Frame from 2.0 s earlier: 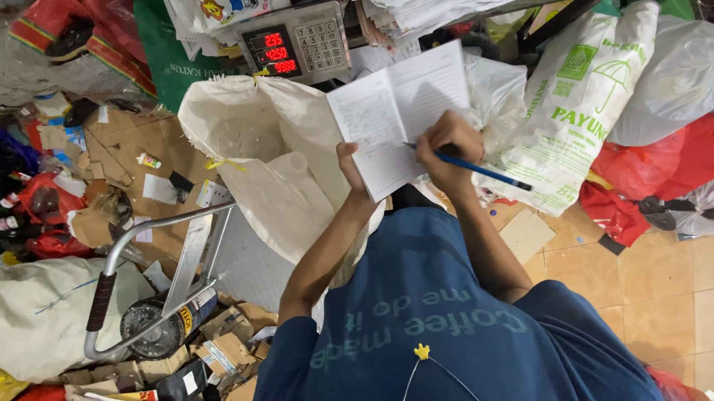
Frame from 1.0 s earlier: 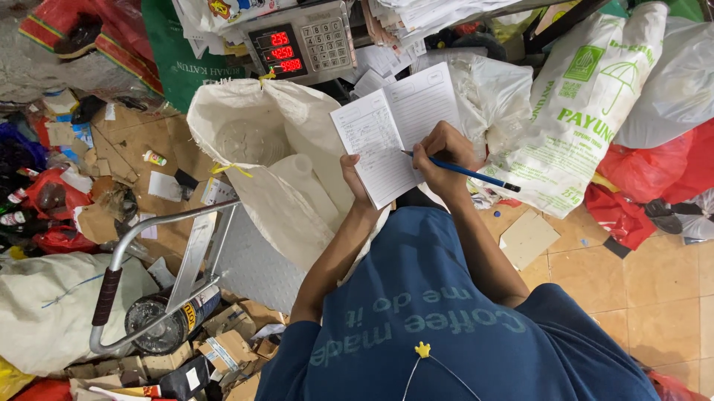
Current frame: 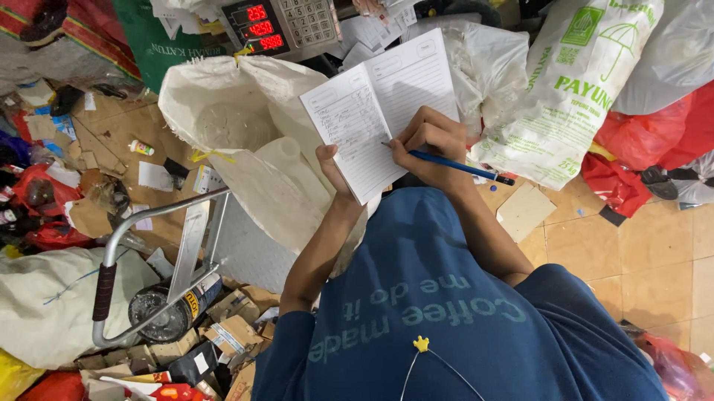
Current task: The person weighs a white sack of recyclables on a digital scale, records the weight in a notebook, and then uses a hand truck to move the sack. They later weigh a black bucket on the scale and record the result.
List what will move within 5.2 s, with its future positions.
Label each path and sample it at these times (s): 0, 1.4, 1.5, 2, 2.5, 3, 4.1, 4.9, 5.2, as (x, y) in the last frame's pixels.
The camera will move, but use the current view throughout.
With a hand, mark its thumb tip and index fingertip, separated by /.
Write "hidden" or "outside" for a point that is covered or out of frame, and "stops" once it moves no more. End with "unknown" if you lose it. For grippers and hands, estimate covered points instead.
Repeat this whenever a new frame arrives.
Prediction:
small grey-covered notebook: (380, 114) (388, 107) (388, 107) (391, 108) (391, 110) (391, 111) (382, 106) (381, 120) (381, 87)
blue pencil: (452, 164) (459, 156) (460, 155) (463, 157) (461, 160) (464, 157) (458, 141) (393, 127) hidden
left hand: (331, 142)/(369, 117) (342, 142)/(372, 115) (342, 142)/(372, 116) (343, 141)/(376, 115) (343, 144)/(379, 118) (343, 144)/(375, 115) (340, 139)/(363, 107) (343, 123)/(379, 105) (366, 88)/(369, 77)
right hand: (391, 142)/(416, 150) (402, 131)/(426, 141) (404, 129)/(427, 141) (406, 131)/(429, 143) (405, 135)/(429, 147) (411, 132)/(433, 143) (405, 123)/(424, 132) (414, 108)/(401, 94) (409, 109)/(406, 97)

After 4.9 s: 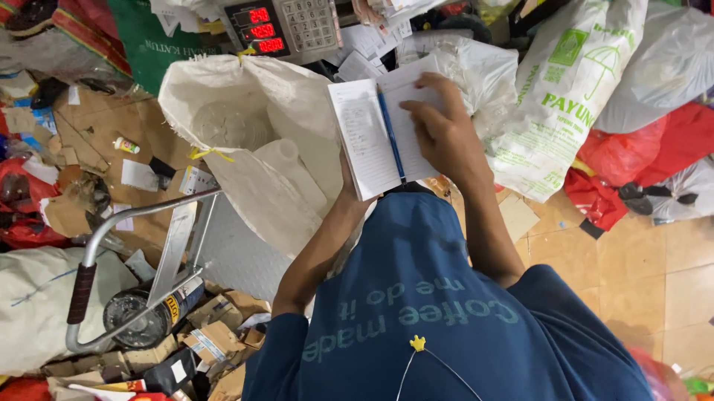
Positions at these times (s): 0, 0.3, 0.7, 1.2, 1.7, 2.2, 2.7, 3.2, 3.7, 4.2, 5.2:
small grey-covered notebook: (383, 128) (382, 97) (318, 17) outside outside outside stops
white woven sack of plastic jugs: (262, 150) (262, 150) (262, 150) (262, 150) (262, 150) (262, 150) (275, 185) (256, 305) outside (196, 342) (130, 350)
left hand: (343, 129)/(379, 114) (367, 96)/(369, 86) (325, 38)/(287, 21) outside outside (261, 161)/(176, 165) (253, 229)/(245, 223) (278, 315)/(269, 309) (240, 394)/outside (235, 360)/(244, 350) (195, 390)/(193, 388)
right hand: (416, 118)/(405, 104) (408, 119)/(406, 107) (347, 67)/(352, 28) outside outside (339, 129)/(320, 87) (341, 115)/(333, 106) (278, 176)/(262, 179) (183, 255)/(163, 257) (207, 237)/(206, 234) (169, 244)/(152, 240)

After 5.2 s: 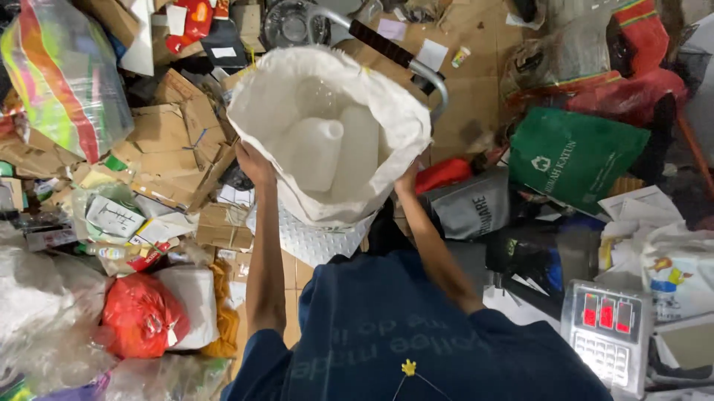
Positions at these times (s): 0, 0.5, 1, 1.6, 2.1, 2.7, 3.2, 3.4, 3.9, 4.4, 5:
white woven sack of plastic jugs: (329, 136) (356, 113) (336, 133) (297, 162) (268, 212) (254, 229) (251, 231) (257, 239) (251, 249) (254, 234) (268, 220)
metal platform hand truck: (318, 234) (318, 234) (270, 193) (243, 237) (219, 290) (227, 297) (214, 292) (201, 298) (200, 313) (193, 294) (231, 283)
left hand: (244, 144)/(242, 137) (301, 134)/(304, 131) (337, 178)/(321, 146) (293, 191)/(273, 169) (251, 232)/(236, 224) (225, 225)/(212, 219) (269, 208)/(241, 231) (282, 220)/(246, 243) (274, 245)/(253, 257) (317, 227)/(302, 233) (321, 176)/(313, 196)
right hand: (398, 153)/(406, 138) (418, 64)/(436, 43) (365, 84)/(375, 46) (331, 122)/(330, 86) (298, 167)/(290, 132) (320, 211)/(315, 180) (309, 204)/(305, 181) (280, 183)/(278, 174) (226, 213)/(223, 222) (251, 174)/(236, 186) (260, 138)/(256, 156)

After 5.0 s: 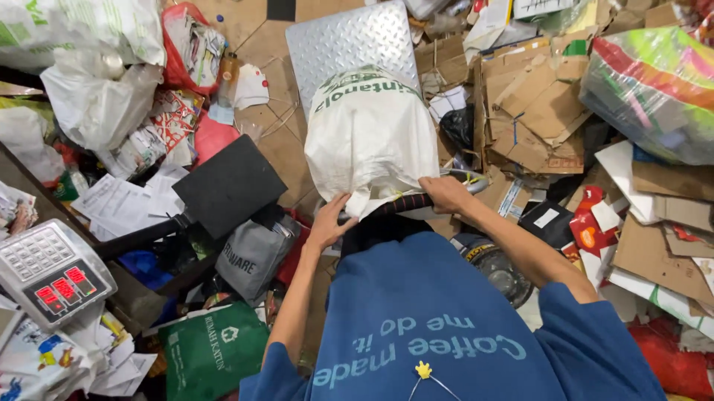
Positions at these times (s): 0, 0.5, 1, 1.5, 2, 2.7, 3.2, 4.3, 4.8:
white woven sack of plastic jugs: (370, 139) (354, 143) (351, 150) (346, 120) (343, 76) outside outside outside outside
metal platform hand truck: (353, 58) (346, 59) (334, 71) (318, 42) (298, 5) outside outside outside outside
left hand: (355, 216)/(350, 192) (319, 210)/(316, 194) (330, 230)/(322, 222) (329, 189)/(321, 185) (347, 150)/(335, 150) (277, 74)/(265, 73) (233, 1)/outside outside outside
right hand: (434, 201)/(425, 184) (395, 208)/(387, 191) (404, 216)/(397, 202) (403, 167)/(394, 152) (414, 115)/(401, 94) (347, 34)/(340, 19) outside outside outside

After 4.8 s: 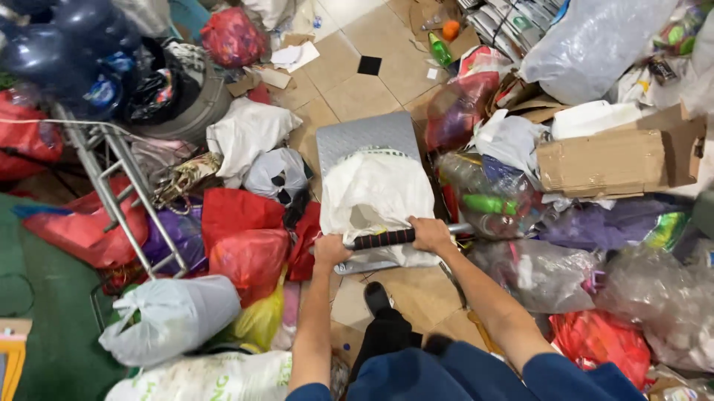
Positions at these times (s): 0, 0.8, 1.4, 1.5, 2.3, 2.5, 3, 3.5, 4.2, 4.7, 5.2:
white woven sack of plastic jugs: (376, 203) (352, 78) outside outside outside outside outside outside outside outside outside
metal platform hand truck: (368, 139) (363, 66) (360, 14) (363, 4) outside outside outside outside outside outside outside
left hand: (347, 249)/(338, 242) (316, 117)/(311, 108) (317, 34)/(312, 32) (314, 21)/(313, 20) outside outside outside outside outside outside outside
right hand: (417, 242)/(409, 221) (374, 109)/(371, 98) (368, 17)/(366, 8) (366, 2)/outside outside outside outside outside outside outside outside

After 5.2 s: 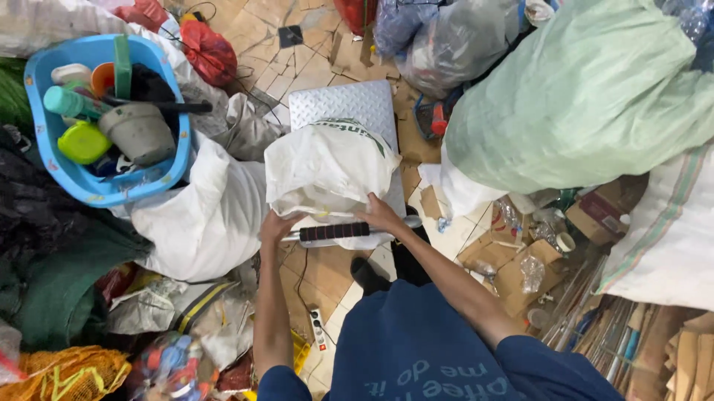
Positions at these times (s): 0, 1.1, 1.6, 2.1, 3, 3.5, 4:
white woven sack of plastic jugs: (330, 174) (441, 59) (569, 217) (601, 351) (635, 321) (670, 257) (665, 225)
left hand: (307, 219)/(295, 205) (341, 91)/(332, 83) (463, 168)/(463, 158) (508, 260)/(511, 256) (532, 260)/(533, 259) (593, 215)/(594, 212) (584, 210)/(589, 197)
right hand: (355, 216)/(365, 196) (515, 84)/(519, 75) (654, 304)/(662, 307) outside (677, 370)/(666, 372) (702, 292)/(698, 299) (626, 276)/(643, 284)

